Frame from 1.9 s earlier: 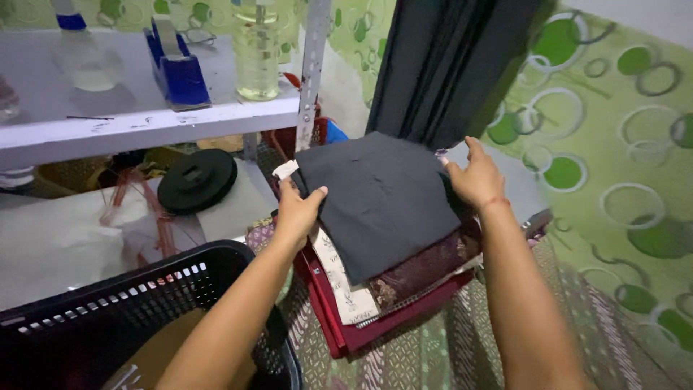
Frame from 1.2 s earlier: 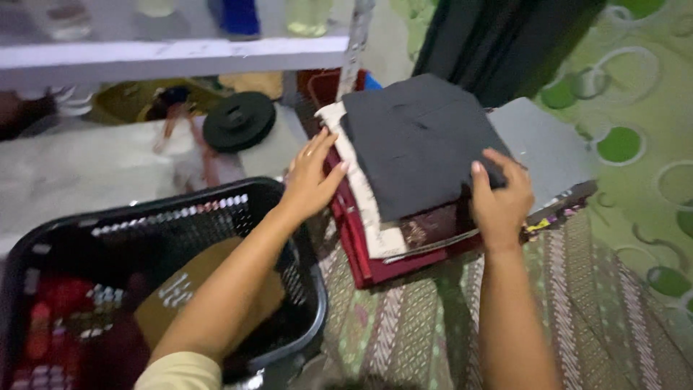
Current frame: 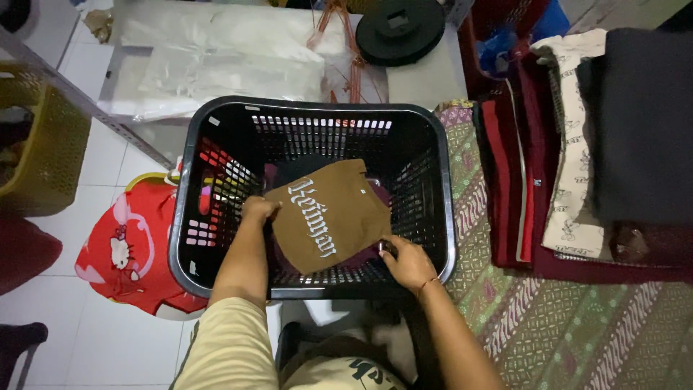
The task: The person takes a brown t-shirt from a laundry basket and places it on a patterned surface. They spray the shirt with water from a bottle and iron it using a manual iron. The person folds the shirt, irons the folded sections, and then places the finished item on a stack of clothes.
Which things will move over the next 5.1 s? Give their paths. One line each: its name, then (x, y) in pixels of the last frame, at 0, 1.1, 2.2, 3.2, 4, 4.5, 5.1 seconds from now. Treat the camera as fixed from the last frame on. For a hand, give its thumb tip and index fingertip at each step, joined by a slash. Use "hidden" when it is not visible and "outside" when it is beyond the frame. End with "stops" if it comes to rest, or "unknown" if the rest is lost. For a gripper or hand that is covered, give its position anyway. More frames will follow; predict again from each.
brown printed t-shirt: (325, 217) (359, 234) (423, 252) (650, 379) outside hidden outside
left hand: (279, 204)/(265, 203) (295, 179)/(324, 187) (433, 222)/(423, 182) (488, 192)/(494, 179) outside unknown
right hand: (384, 255)/(384, 241) (402, 262)/(392, 260) (451, 228)/(457, 222) unknown

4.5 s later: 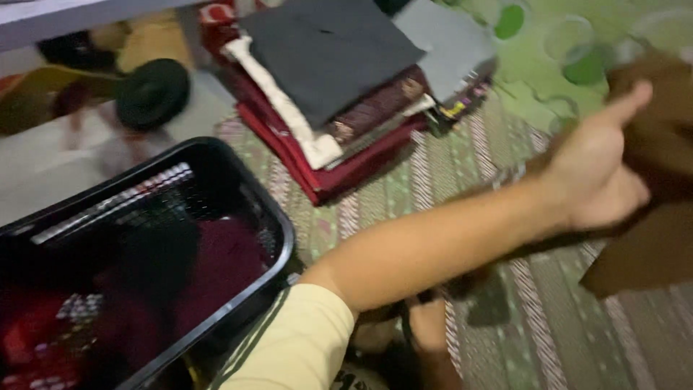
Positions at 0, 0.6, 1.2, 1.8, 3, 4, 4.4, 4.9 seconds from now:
brown printed t-shirt: (644, 206) (506, 213) (457, 269) (438, 310) (418, 284) (482, 262) (492, 260) (485, 269)
left hand: (654, 88)/outside (487, 31)/(516, 39) (386, 181)/(394, 191) (398, 224)/(399, 199) (422, 163)/(409, 157) (473, 191)/(472, 163) (387, 220)/(375, 197) (361, 225)/(364, 216)
right hand: (405, 293)/(412, 281) (533, 366)/(582, 325) outside/(637, 372) outside/(582, 369) (523, 210)/(535, 207) (603, 337)/(627, 318) outside outside

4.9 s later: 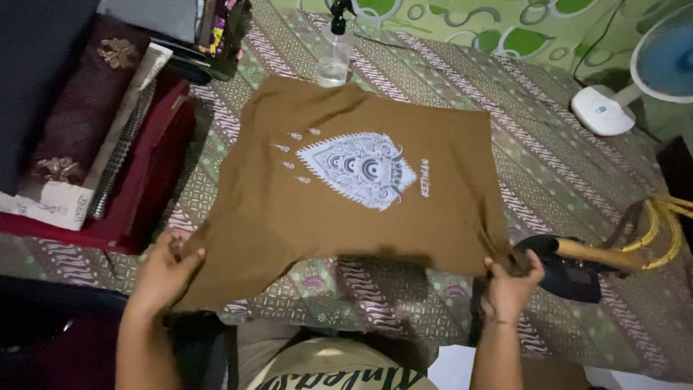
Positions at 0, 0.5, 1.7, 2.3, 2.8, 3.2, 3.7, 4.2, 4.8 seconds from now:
brown printed t-shirt: (346, 184) (320, 193) stops
clear spray bottle: (335, 49) (335, 49) (335, 49) (354, 87) (329, 170) (322, 158) (312, 202) (350, 231) (405, 178)
left hand: (197, 256)/(194, 243) (214, 218)/(189, 222) (191, 190)/(186, 188) (192, 196)/(182, 192) (192, 201)/(182, 195) (192, 195)/(185, 192) (176, 222)/(165, 214) (172, 245)/(167, 237) (188, 241)/(175, 247)
right hand: (492, 262)/(527, 252) (546, 274)/(565, 248) (298, 65)/(340, 32) (337, 41)/(341, 29) (301, 150)/(301, 152) (296, 128)/(301, 123) (280, 178)/(280, 176) (313, 216)/(319, 218) (389, 145)/(394, 147)

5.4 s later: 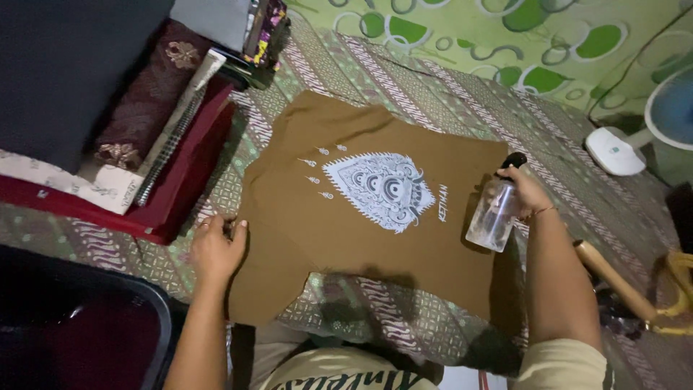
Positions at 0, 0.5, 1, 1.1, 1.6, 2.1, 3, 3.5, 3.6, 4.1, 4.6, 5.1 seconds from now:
brown printed t-shirt: (368, 200) (368, 200) (368, 200) (368, 200) (368, 200) (368, 200) (368, 200) (368, 200) (368, 200) (368, 200) (384, 186) (370, 195)
clear spray bottle: (495, 208) (512, 267) (513, 333) (487, 324) (407, 259) (361, 195) (406, 200) (479, 255) (489, 269) (482, 201) (510, 171) (411, 153)
left hand: (246, 223)/(228, 229) (248, 227)/(233, 223) (246, 223)/(239, 221) (243, 224)/(240, 222) (238, 230)/(229, 224) (238, 228)/(226, 221) (237, 228)/(226, 221) (236, 223)/(227, 216) (238, 223)/(228, 216) (242, 226)/(233, 221) (303, 99)/(279, 98) (290, 90)/(280, 95)
right hand: (490, 169)/(492, 176) (505, 227)/(505, 236) (491, 293)/(494, 292) (454, 293)/(457, 289) (372, 245)/(370, 241) (326, 177)/(327, 176) (370, 178)/(375, 179) (446, 234)/(443, 231) (460, 243)/(461, 243) (469, 167)/(469, 166) (495, 133)/(501, 130) (383, 124)/(387, 125)

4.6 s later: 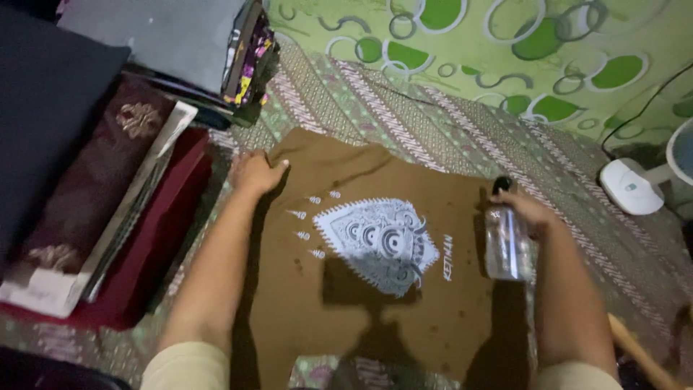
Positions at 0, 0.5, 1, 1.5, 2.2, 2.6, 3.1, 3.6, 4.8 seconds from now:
brown printed t-shirt: (374, 255) (358, 261) (364, 257) (364, 257) (364, 257) (366, 260) (359, 278) (375, 253) (397, 150)
clear spray bottle: (506, 235) (399, 214) (364, 138) stops
left hand: (286, 163)/(261, 160) (274, 148)/(264, 151) (247, 159)/(246, 164) (271, 172)/(260, 165) (214, 310)/(189, 284) (217, 343)/(191, 351) (168, 349)/(179, 330) (237, 258)/(216, 247) (258, 71)/(255, 70)
right hand: (489, 200)/(496, 194) (372, 193)/(376, 193) (351, 113)/(357, 102) (374, 96)/(410, 85) (491, 381)/(505, 359) outside/(507, 384) outside (516, 341)/(542, 335) (574, 156)/(584, 149)

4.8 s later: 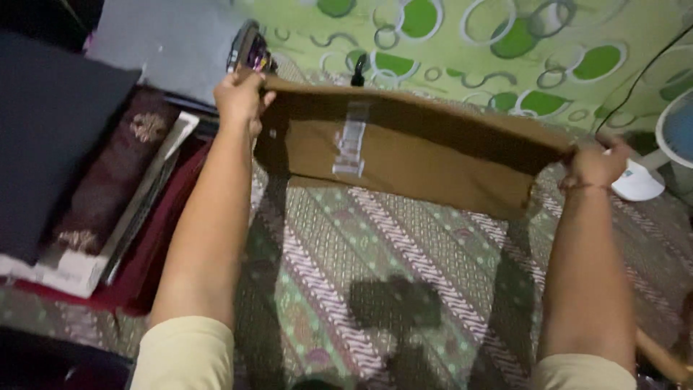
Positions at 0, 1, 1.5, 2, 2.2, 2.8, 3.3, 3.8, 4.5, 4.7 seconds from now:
brown printed t-shirt: (401, 146) (386, 259) (388, 280) (388, 280) (388, 280) (375, 260) (386, 261) (386, 261) (377, 256) (372, 252)
black iron with wooden handle: (660, 363) (660, 363) (642, 386) (553, 360) (480, 380) (472, 372) (335, 338) (400, 332) (514, 224) (509, 197)
left hand: (257, 76)/(255, 75) (240, 298)/(215, 282) (361, 365)/(354, 316) (358, 363)/(346, 316) (314, 339)/(303, 306) (226, 301)/(210, 285) (205, 320)/(202, 303) (232, 281)/(223, 268) (269, 187)/(264, 186) (256, 183)/(252, 181)
right hand: (590, 144)/(601, 136) (535, 353)/(537, 344) (646, 358)/(672, 347) (587, 346)/(598, 324) (485, 359)/(489, 351) (483, 362)/(488, 341) (328, 310)/(330, 307) (390, 308)/(393, 297) (523, 198)/(524, 186) (518, 167)/(522, 156)

